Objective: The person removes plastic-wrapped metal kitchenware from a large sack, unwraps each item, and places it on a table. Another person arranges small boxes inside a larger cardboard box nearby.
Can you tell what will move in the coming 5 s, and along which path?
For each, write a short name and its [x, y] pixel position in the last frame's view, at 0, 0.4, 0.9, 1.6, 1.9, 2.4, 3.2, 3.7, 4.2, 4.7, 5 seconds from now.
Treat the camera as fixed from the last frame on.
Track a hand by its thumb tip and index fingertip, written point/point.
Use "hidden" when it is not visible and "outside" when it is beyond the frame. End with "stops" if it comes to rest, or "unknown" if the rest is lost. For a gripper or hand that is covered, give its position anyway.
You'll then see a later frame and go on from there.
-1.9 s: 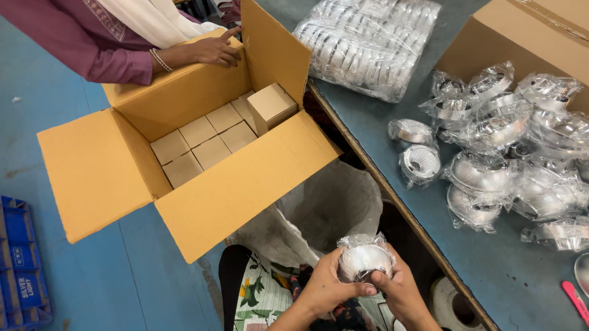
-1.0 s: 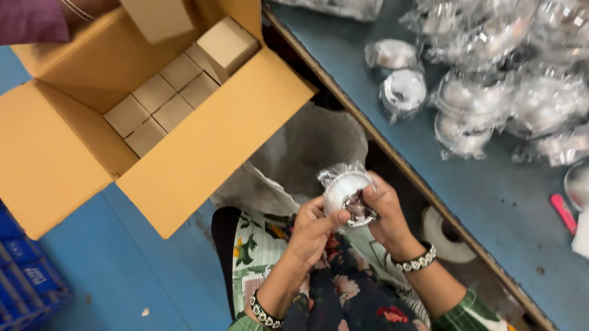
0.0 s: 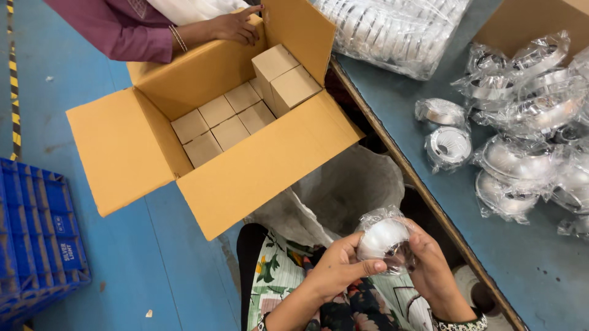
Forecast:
silver metal dome: [386, 245] [391, 264] [404, 230] [400, 230] [391, 234] [392, 238] [383, 235] [359, 223] [317, 203] [347, 216] [387, 236]
clear plastic wrapper: [385, 237] [390, 261] [396, 236] [401, 236] [385, 238] [386, 238] [388, 232] [390, 224] [368, 206] hidden hidden
left hand: [382, 264]/[388, 244] [372, 280]/[392, 267] [382, 258]/[364, 256] unknown
right hand: [416, 234]/[391, 222] [417, 258]/[388, 234] [434, 234]/[417, 212] [423, 219]/[395, 220] [423, 227]/[398, 223] [415, 225]/[403, 220] [410, 228]/[399, 221] [423, 216]/[408, 211] [391, 204]/[388, 196] [375, 229]/[382, 198] [381, 271]/[398, 221]

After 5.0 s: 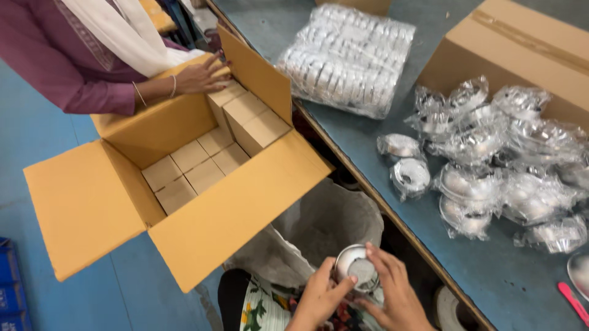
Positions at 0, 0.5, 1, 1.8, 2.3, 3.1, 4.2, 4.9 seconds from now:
silver metal dome: [358, 267] [475, 268] outside outside stops
small chrome reflector cup: [557, 235] [557, 235] [557, 235] [362, 314] [331, 320] [338, 288] [357, 310] [351, 287]
small clear plastic wrapper: [551, 235] [551, 235] [551, 235] [361, 319] [326, 321] [337, 287] [356, 303] [341, 271]
left hand: [354, 280]/[346, 272] [363, 287]/[362, 261] [343, 294]/[346, 282] [330, 294]/[335, 281] [355, 321]/[363, 304] [343, 290]/[336, 276] [351, 312]/[352, 285] [326, 271]/[338, 268]
right hand: [356, 303]/[365, 251] [473, 294]/[533, 265] [585, 275]/outside [414, 325]/[420, 276] outside/[332, 305] [349, 293]/[347, 271] [352, 272]/[347, 278] [368, 277]/[359, 271]

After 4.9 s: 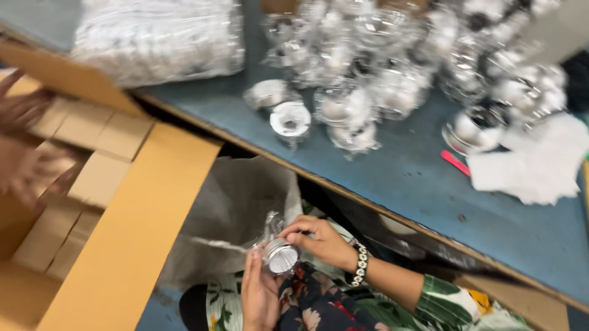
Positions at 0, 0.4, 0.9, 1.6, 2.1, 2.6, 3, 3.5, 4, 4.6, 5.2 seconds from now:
small chrome reflector cup: [280, 257] [270, 270] [416, 136] stops
small clear plastic wrapper: [273, 241] [259, 245] [244, 238] hidden hidden hidden hidden hidden hidden hidden hidden
silver metal dome: hidden hidden hidden hidden [292, 237] [284, 246] [282, 250] [287, 247] [288, 253] [295, 250] [287, 238]
clear plastic wrapper: hidden hidden hidden hidden [292, 232] [288, 242] [283, 249] [292, 239] [290, 246] [300, 241] [290, 232]
left hand: [255, 254]/[266, 242] [237, 244]/[242, 233] [256, 244]/[251, 231] [258, 262]/[255, 250] [294, 278]/[286, 236] [286, 279]/[279, 256] [284, 282]/[277, 255] [287, 282]/[279, 257] [281, 293]/[271, 255] [281, 276]/[276, 250] [274, 257]/[260, 239]
right hand: [289, 240]/[281, 237] [295, 278]/[290, 259] [413, 155]/[421, 147] [394, 119]/[400, 108] [313, 219]/[298, 212] [306, 228]/[288, 223] [303, 231]/[286, 232] [307, 236]/[288, 224] [319, 243]/[297, 231] [320, 239]/[293, 235] [309, 224]/[293, 221]

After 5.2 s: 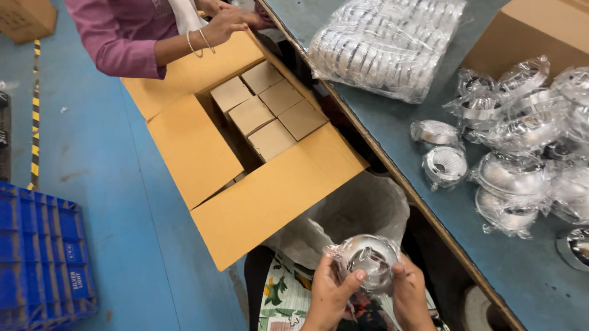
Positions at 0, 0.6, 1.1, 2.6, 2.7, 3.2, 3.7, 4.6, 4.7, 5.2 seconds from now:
silver metal dome: [370, 263] [362, 259] [357, 263] [544, 266] [554, 275] stops
clear plastic wrapper: [363, 260] [363, 265] [386, 264] [335, 230] [335, 230] hidden hidden hidden hidden hidden
silver metal dome: hidden hidden hidden hidden hidden hidden hidden [382, 245] [380, 245] [369, 257]
clear plastic wrapper: hidden hidden hidden hidden hidden hidden hidden [384, 243] [381, 244] [369, 257]
plastic-wrapped chrome ring: hidden hidden hidden hidden hidden hidden hidden [395, 236] [392, 237] [395, 255]
left hand: [361, 270]/[352, 247] [358, 275]/[347, 244] [350, 266]/[340, 240] [315, 260]/[309, 239] [314, 261]/[309, 241] [326, 258]/[322, 243] [334, 257]/[331, 242] [380, 264]/[364, 221] [382, 266]/[363, 220] [395, 301]/[374, 241]
right hand: [397, 264]/[377, 252] [363, 276]/[360, 258] [364, 274]/[364, 247] [574, 272]/outside [576, 272]/outside [540, 205]/[547, 213] outside [377, 290]/[383, 268] [381, 285]/[382, 272] [388, 284]/[402, 227]

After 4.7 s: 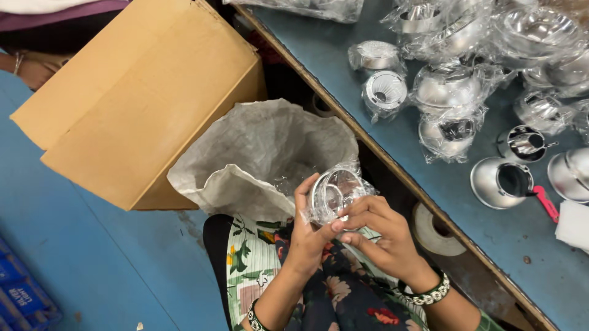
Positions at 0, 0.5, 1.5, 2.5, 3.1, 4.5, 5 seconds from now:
silver metal dome: [335, 198] [326, 212] [305, 221] [320, 210] [320, 212] [322, 213] [534, 194]
clear plastic wrapper: [336, 197] [325, 211] [314, 216] [327, 205] [320, 210] [304, 186] [286, 176]
plastic-wrapped chrome ring: [341, 191] [353, 210] [524, 166] hidden outside stops
left hand: [339, 220]/[316, 175] [357, 248]/[328, 195] [302, 213]/[293, 186] [311, 204]/[311, 190] [309, 205]/[306, 192] [275, 195]/[286, 194] [281, 182]/[279, 173]
right hand: [341, 237]/[340, 225] [348, 235]/[356, 174] [433, 184]/[420, 150] [372, 205]/[373, 183] [347, 187]/[344, 194] [353, 236]/[349, 211] [513, 217]/[544, 205]

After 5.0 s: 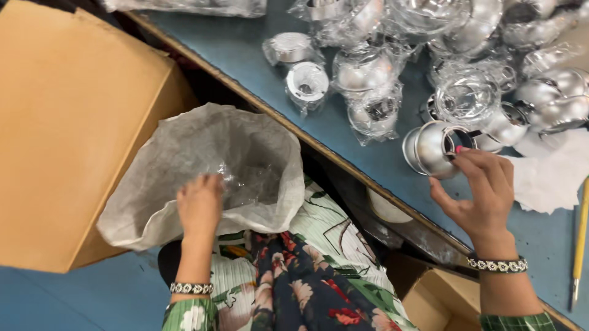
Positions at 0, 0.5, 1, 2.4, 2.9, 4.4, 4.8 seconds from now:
silver metal dome: [441, 149] [436, 145] [444, 145] [402, 160] stops
clear plastic wrapper: [224, 177] [239, 184] [239, 184] hidden hidden hidden hidden
plastic-wrapped silver dome: hidden hidden hidden hidden [286, 188] [286, 206] [276, 207]
left hand: [218, 185]/[214, 176] [225, 213]/[212, 201] [230, 221]/[219, 206] [234, 201]/[225, 186] [283, 215]/[269, 180] [286, 229]/[283, 209] [261, 217]/[261, 197]
right hand: [431, 173]/[452, 157] [436, 169]/[449, 155] [464, 135]/[456, 118] [392, 123]/[400, 118] [315, 183]/[306, 174] [304, 166]/[295, 185] [305, 173]/[284, 186]

